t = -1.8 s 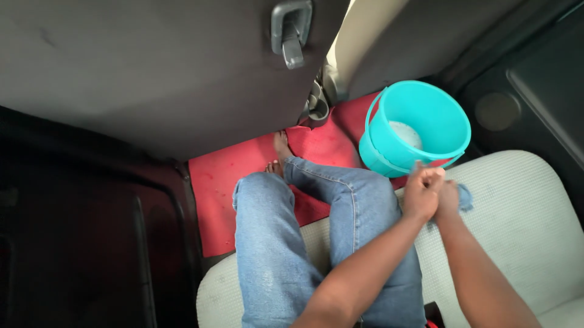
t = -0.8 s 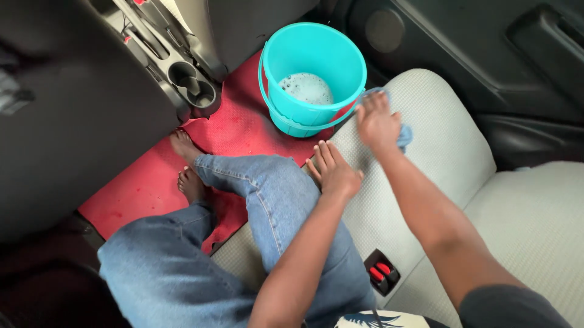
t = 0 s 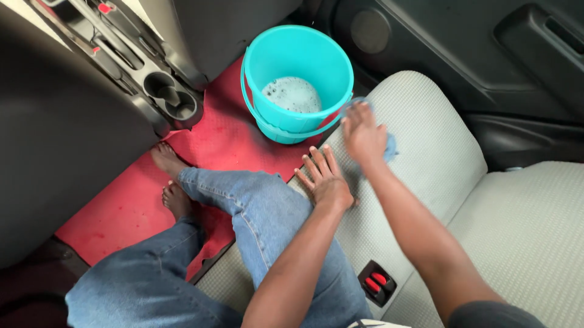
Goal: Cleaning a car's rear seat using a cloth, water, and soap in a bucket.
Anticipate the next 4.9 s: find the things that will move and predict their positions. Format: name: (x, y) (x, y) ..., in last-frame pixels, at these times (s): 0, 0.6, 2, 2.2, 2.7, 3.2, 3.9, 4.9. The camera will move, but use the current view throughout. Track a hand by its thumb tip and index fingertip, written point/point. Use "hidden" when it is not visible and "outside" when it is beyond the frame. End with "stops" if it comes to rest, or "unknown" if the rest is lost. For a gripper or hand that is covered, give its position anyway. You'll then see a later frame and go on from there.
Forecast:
blue cleaning cloth: (372, 129) (419, 102) (391, 228) (379, 255) (350, 235) (324, 230) (352, 133) (403, 138)
left hand: (354, 203)/(322, 148) (357, 216)/(324, 154) (322, 164)/(316, 155) (298, 156)/(305, 152) (282, 165)/(300, 160) (266, 168)/(289, 162) (330, 211)/(301, 163) (328, 231)/(308, 161)
right hand: (346, 123)/(349, 112) (404, 85)/(406, 85) (366, 234)/(377, 213) (355, 245)/(365, 228) (324, 246)/(329, 221) (321, 247)/(314, 222) (335, 109)/(346, 96) (424, 153)/(432, 142)

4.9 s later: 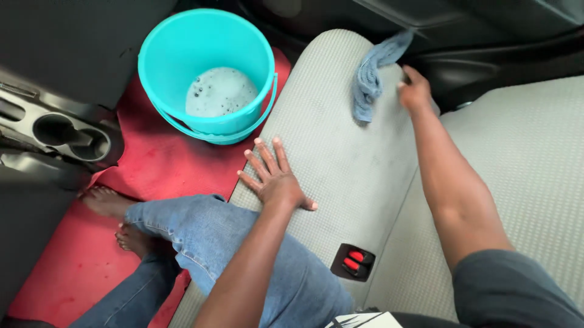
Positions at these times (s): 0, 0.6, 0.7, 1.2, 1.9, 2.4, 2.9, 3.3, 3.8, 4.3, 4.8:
blue cleaning cloth: (372, 73) (410, 69) (423, 87) (418, 148) (406, 128) (375, 217) (255, 173) (225, 172) (203, 168) (226, 158) (233, 165)
left hand: (316, 205)/(269, 134) (323, 206)/(276, 136) (323, 205)/(278, 136) (325, 202)/(278, 133) (317, 208)/(271, 138) (312, 195)/(264, 134) outside outside outside outside outside
right hand: (400, 82)/(405, 66) (400, 88)/(409, 68) (418, 115)/(426, 93) (401, 160)/(420, 148) (405, 126)/(415, 120) (358, 226)/(365, 224) (272, 204)/(264, 180) (232, 203)/(211, 184) (240, 204)/(220, 190) (217, 160)/(227, 151) (213, 145)/(224, 144)

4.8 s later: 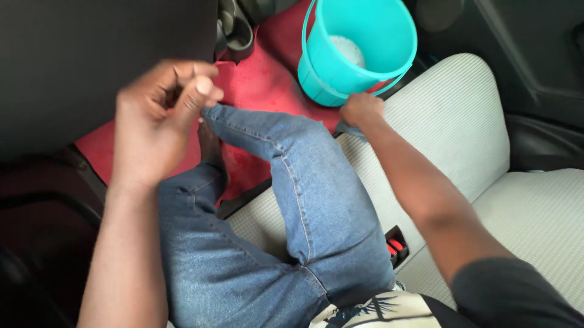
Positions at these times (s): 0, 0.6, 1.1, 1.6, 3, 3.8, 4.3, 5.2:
blue cleaning cloth: (350, 130) (356, 117) (379, 87) (435, 167) (380, 128) (502, 53) (431, 188) (359, 85)
left hand: (205, 78)/(209, 72) (208, 82)/(211, 70) (217, 78)/(219, 63) (235, 69)/(240, 58) (249, 97)/(253, 84) (222, 115)/(223, 99) (261, 131)/(266, 114) (390, 97)/(367, 77)
right hand: (347, 105)/(353, 109) (350, 131)/(357, 118) (381, 98)/(390, 82) (431, 179)/(456, 170) (376, 155)/(385, 138) (521, 57)/(524, 58) (413, 196)/(422, 190) (457, 180)/(469, 189)

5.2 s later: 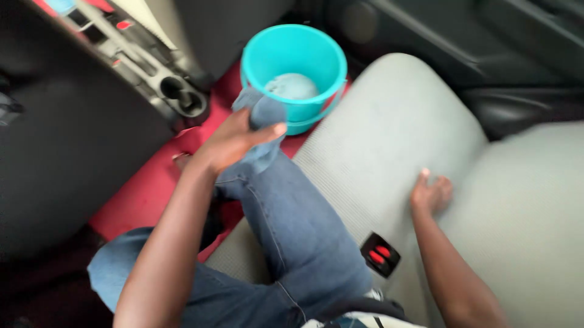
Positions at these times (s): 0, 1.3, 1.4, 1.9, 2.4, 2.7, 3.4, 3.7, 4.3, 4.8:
blue cleaning cloth: (261, 123) (286, 86) (291, 81) (298, 79) (304, 87) (304, 109) (313, 93) (324, 73) (303, 91) (317, 79)
left hand: (281, 128)/(273, 113) (287, 70)/(280, 64) (291, 79)/(281, 67) (297, 63)/(297, 61) (299, 91)/(293, 87) (295, 115)/(293, 109) (302, 85)/(305, 84) (316, 62)/(320, 63) (298, 67)/(311, 90) (323, 68)/(327, 79)
right hand: (422, 171)/(439, 176) (426, 181)/(444, 187) (428, 179)/(446, 185) (434, 181)/(450, 189) (436, 183)/(448, 187) (445, 204)/(455, 208) (363, 111)/(389, 98) (315, 76)/(326, 76) (302, 87)/(307, 79) (328, 72)/(328, 75)

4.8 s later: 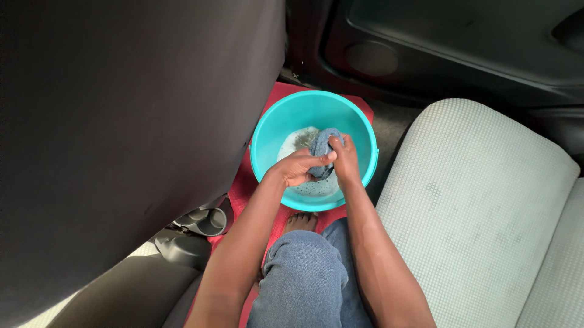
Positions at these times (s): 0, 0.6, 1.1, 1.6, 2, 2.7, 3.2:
blue cleaning cloth: (322, 152) (320, 152) (311, 150) (310, 156) (296, 172) (290, 169) (306, 169)
left hand: (329, 152)/(334, 150) (324, 159)/(325, 162) (315, 166)/(312, 169) (313, 170)/(313, 182) (303, 189)/(300, 192) (293, 180)/(289, 182) (303, 184)/(300, 195)
right hand: (334, 138)/(332, 134) (315, 125)/(313, 129) (314, 131)/(316, 132) (344, 117)/(297, 109) (291, 133)/(282, 136) (301, 129)/(290, 140) (309, 129)/(287, 117)

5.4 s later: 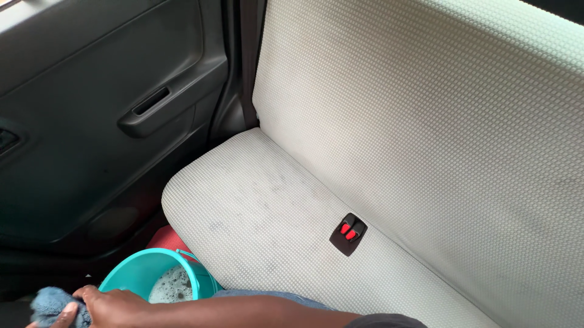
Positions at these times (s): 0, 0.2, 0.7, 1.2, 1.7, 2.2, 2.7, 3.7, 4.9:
blue cleaning cloth: (58, 308) (59, 323) (75, 313) (116, 271) (199, 237) (210, 233) (229, 222) (237, 208) (374, 43)
left hand: (67, 310)/(77, 307) (69, 308)/(76, 309) (68, 326)/(52, 321) (108, 270)/(118, 258) (181, 237)/(183, 228) (179, 223)/(176, 223) (235, 226)/(225, 211) (256, 229)/(250, 214) (310, 249)/(271, 215)
right hand: outside/(78, 292) outside/(83, 316) (117, 288)/(121, 284) (145, 250)/(141, 254) (202, 232)/(205, 212) (233, 218)/(231, 206) (240, 213)/(237, 195) (265, 210)/(239, 220) outside

